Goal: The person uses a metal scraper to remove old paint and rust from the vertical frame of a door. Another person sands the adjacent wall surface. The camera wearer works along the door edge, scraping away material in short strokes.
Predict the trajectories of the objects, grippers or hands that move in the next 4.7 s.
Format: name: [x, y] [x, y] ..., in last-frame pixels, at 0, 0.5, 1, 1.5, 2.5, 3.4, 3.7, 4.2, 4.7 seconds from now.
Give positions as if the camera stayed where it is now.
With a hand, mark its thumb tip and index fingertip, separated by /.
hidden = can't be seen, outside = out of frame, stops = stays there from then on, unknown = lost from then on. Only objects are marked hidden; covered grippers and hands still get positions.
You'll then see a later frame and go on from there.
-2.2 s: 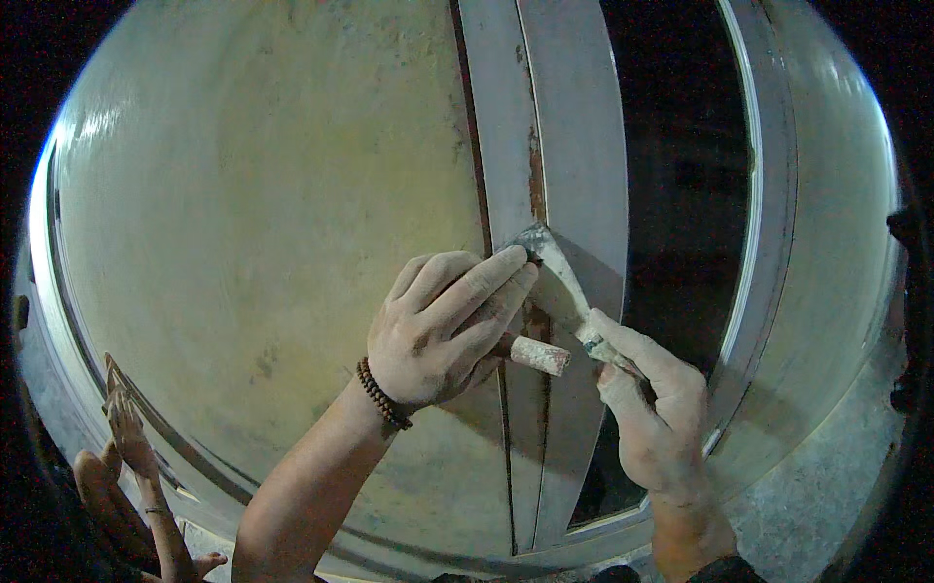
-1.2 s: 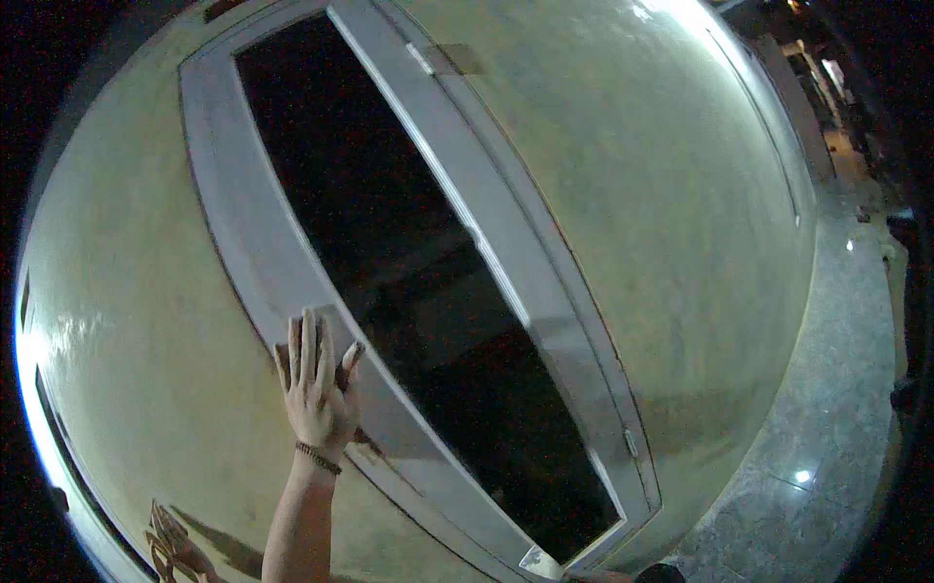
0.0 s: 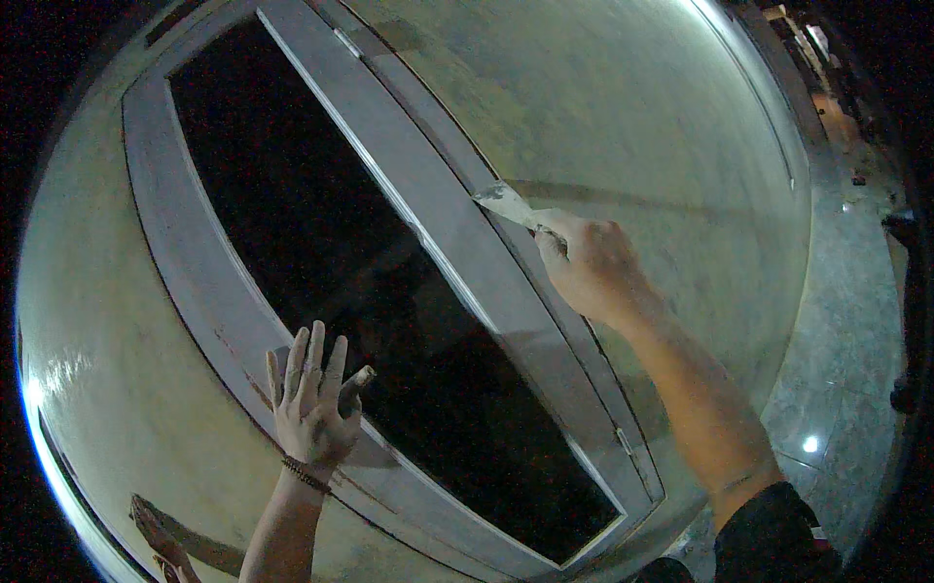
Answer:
metal paint scraper: [514, 208] [523, 196] [438, 103] [425, 81] [431, 75] [572, 270] [562, 392] [534, 544] outside
folded piece of sandpaper: [359, 379] [366, 368] [380, 361] [380, 350] [379, 326] [419, 349] [444, 430] [484, 539] outside
left hand: [342, 387]/[341, 338] [349, 368]/[347, 326] [367, 368]/[358, 323] [367, 356]/[358, 316] [370, 331]/[359, 296] [408, 365]/[401, 317] [512, 479]/[510, 452] [516, 570]/[526, 563] outside
right hand: [550, 239]/[544, 221] [552, 213]/[547, 206] [463, 111]/[459, 106] [444, 88]/[443, 89] [443, 77]/[449, 83] [595, 301]/[590, 287] [637, 502]/[633, 500] [550, 569]/[552, 567] outside

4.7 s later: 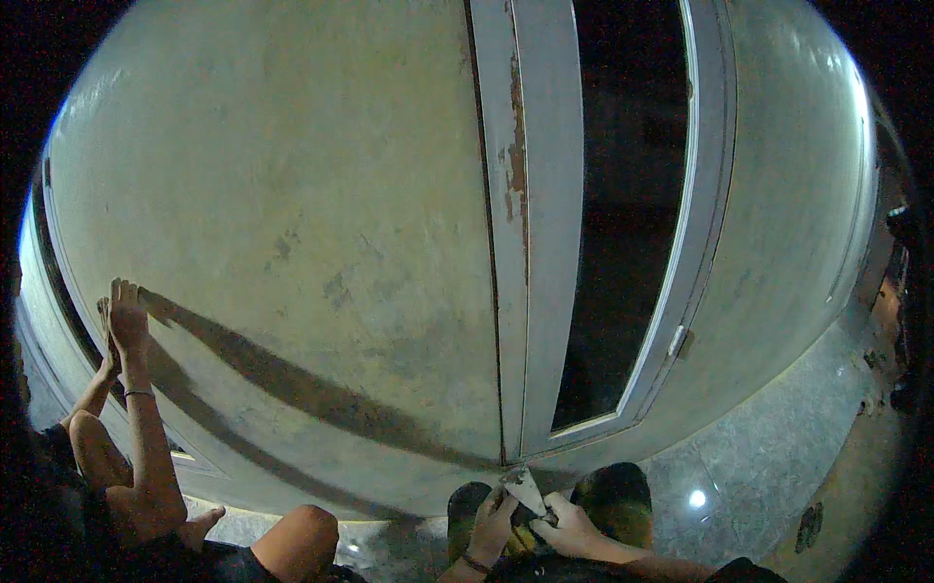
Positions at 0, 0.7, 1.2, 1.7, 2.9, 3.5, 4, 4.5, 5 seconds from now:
metal paint scraper: [528, 494] [562, 462] [576, 485] [589, 477] [592, 479] [531, 245] [504, 408] [471, 409] [402, 247]
folded piece of sandpaper: [498, 497] [517, 435] [530, 238] [524, 240] [493, 246] [466, 230] [491, 452] [463, 452] [516, 287]
left hand: [511, 500]/[511, 489] [518, 438]/[523, 435] [527, 250]/[521, 227] [524, 252]/[517, 243] [492, 247]/[488, 246] [469, 248]/[461, 244] [487, 434]/[486, 438] [451, 422]/[464, 417] [400, 272]/[396, 275]
right hand: [531, 523]/[542, 511] [561, 492]/[561, 492] [577, 509]/[580, 509] [586, 505]/[590, 499] [588, 505]/[592, 500] [528, 281]/[520, 281] [512, 440]/[515, 405] [475, 456]/[483, 436] [507, 305]/[511, 286]

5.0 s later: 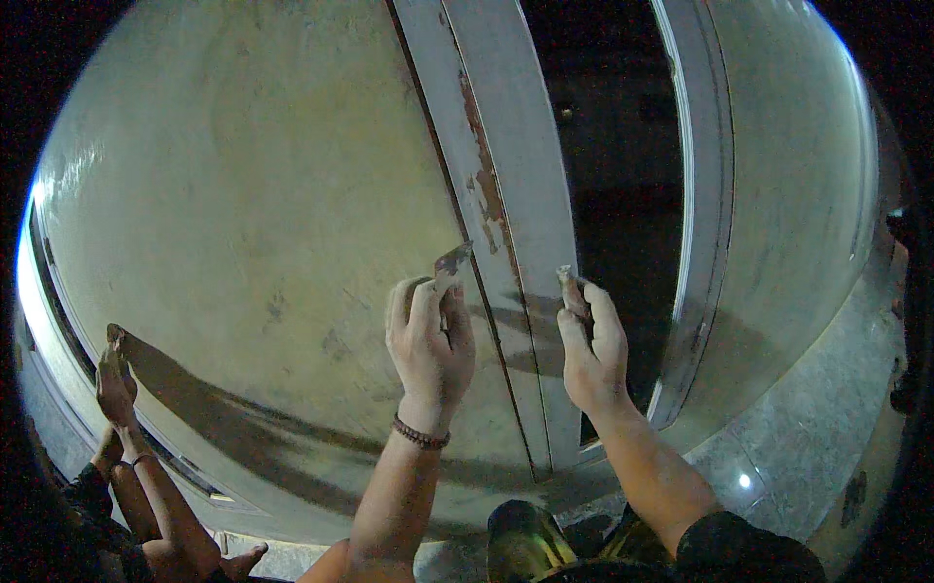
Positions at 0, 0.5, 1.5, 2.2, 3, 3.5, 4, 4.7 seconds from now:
metal paint scraper: [448, 267] [435, 253] [451, 263] [470, 258] [502, 267] [502, 272] [493, 275] [499, 281]
folded piece of sandpaper: [572, 293] [543, 281] [553, 290] [561, 242] [582, 219] [578, 206] [572, 216] [573, 276]
left hand: [450, 294]/[447, 298] [432, 269]/[419, 275] [438, 280]/[429, 283] [455, 276]/[449, 277] [482, 292]/[473, 291] [485, 288]/[476, 298] [471, 296]/[463, 310] [477, 299]/[465, 313]
right hand: [566, 313]/[566, 292] [552, 300]/[554, 279] [557, 294]/[556, 285] [567, 268]/[569, 259] [588, 248]/[592, 239] [588, 232]/[593, 223] [580, 247]/[581, 240] [573, 271]/[578, 267]

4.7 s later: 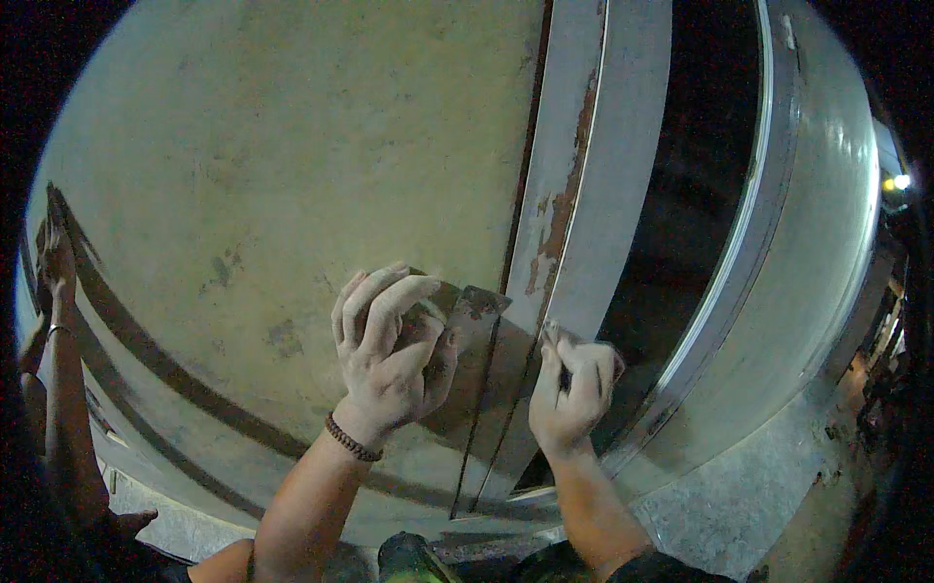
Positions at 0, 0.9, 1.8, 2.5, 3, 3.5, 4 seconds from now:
folded piece of sandpaper: [552, 335] [632, 130] [621, 113] [652, 119] [654, 80] [606, 81] [520, 501]
left hand: [438, 330]/[421, 343] [449, 344]/[434, 350] [431, 351]/[417, 338] [431, 347]/[410, 360] [423, 355]/[412, 318] [434, 349]/[419, 357] [441, 354]/[427, 362]
right hand: [552, 329]/[562, 329] [632, 168]/[640, 166] [623, 147]/[631, 147] [648, 148]/[658, 154] [657, 107]/[664, 116] [614, 113]/[621, 115] [525, 498]/[526, 492]

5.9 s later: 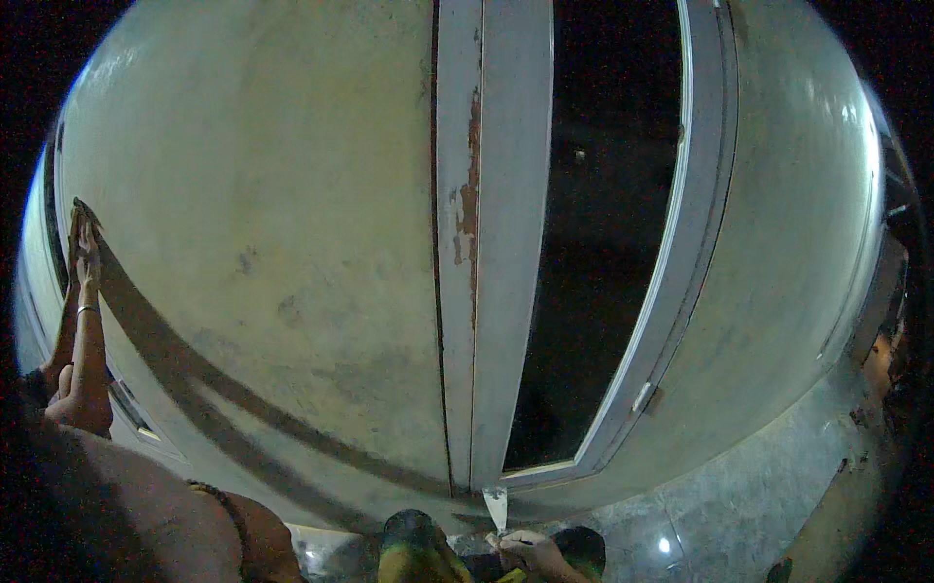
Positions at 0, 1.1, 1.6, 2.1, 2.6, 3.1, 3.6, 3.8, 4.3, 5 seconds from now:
metal paint scraper: [498, 512] [485, 507] [497, 492] [515, 479] [511, 477] [521, 435] [526, 480] [545, 471] [528, 471] [469, 316]
folded piece of sandpaper: [495, 542] hidden [485, 532] [491, 526] [504, 517] [467, 491] [396, 269] [449, 337] [433, 446] [417, 499]
left hand: [230, 411]/[185, 362] [213, 378]/[183, 353] [373, 442]/[357, 411] [486, 532]/[491, 538] [511, 521]/[503, 511] [459, 467]/[460, 472] [395, 275]/[384, 258] [460, 342]/[448, 331] [423, 425]/[425, 426] [409, 481]/[408, 475]
right hand: [502, 544]/[497, 545] [483, 536]/[481, 543] [490, 532]/[485, 532] [496, 531]/[501, 523] [510, 534]/[516, 518] [537, 498]/[533, 475] [546, 522]/[543, 501] [564, 513]/[565, 489] [546, 503]/[545, 496] [472, 371]/[461, 376]

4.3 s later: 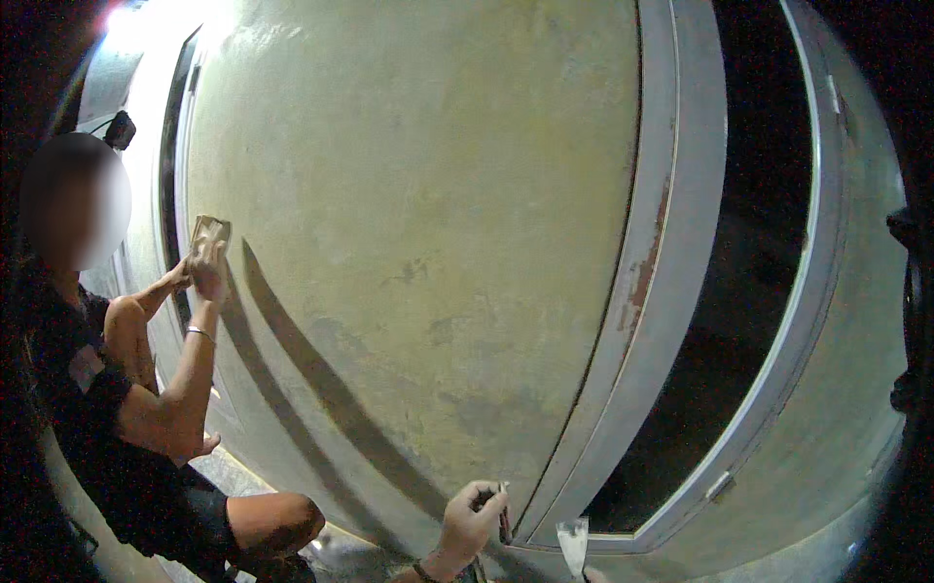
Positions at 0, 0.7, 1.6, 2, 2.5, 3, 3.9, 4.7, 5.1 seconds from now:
metal paint scraper: [574, 549] [569, 417] [555, 553] [561, 549] [555, 556] [562, 556] [588, 570] [482, 487] [459, 466]
folded piece of sandpaper: [505, 512] [474, 550] [535, 574] hidden hidden hidden hidden [401, 456] [418, 453]
left hand: [503, 494]/[503, 493] [474, 534]/[473, 528] [525, 571]/[520, 573] [512, 581]/[509, 571] outside outside outside [407, 478]/[394, 449] [428, 471]/[410, 443]
right hand: [579, 578]/[580, 572] [560, 462]/[549, 462] outside/[532, 580] outside outside outside outside [496, 526]/[496, 527] [471, 501]/[458, 505]

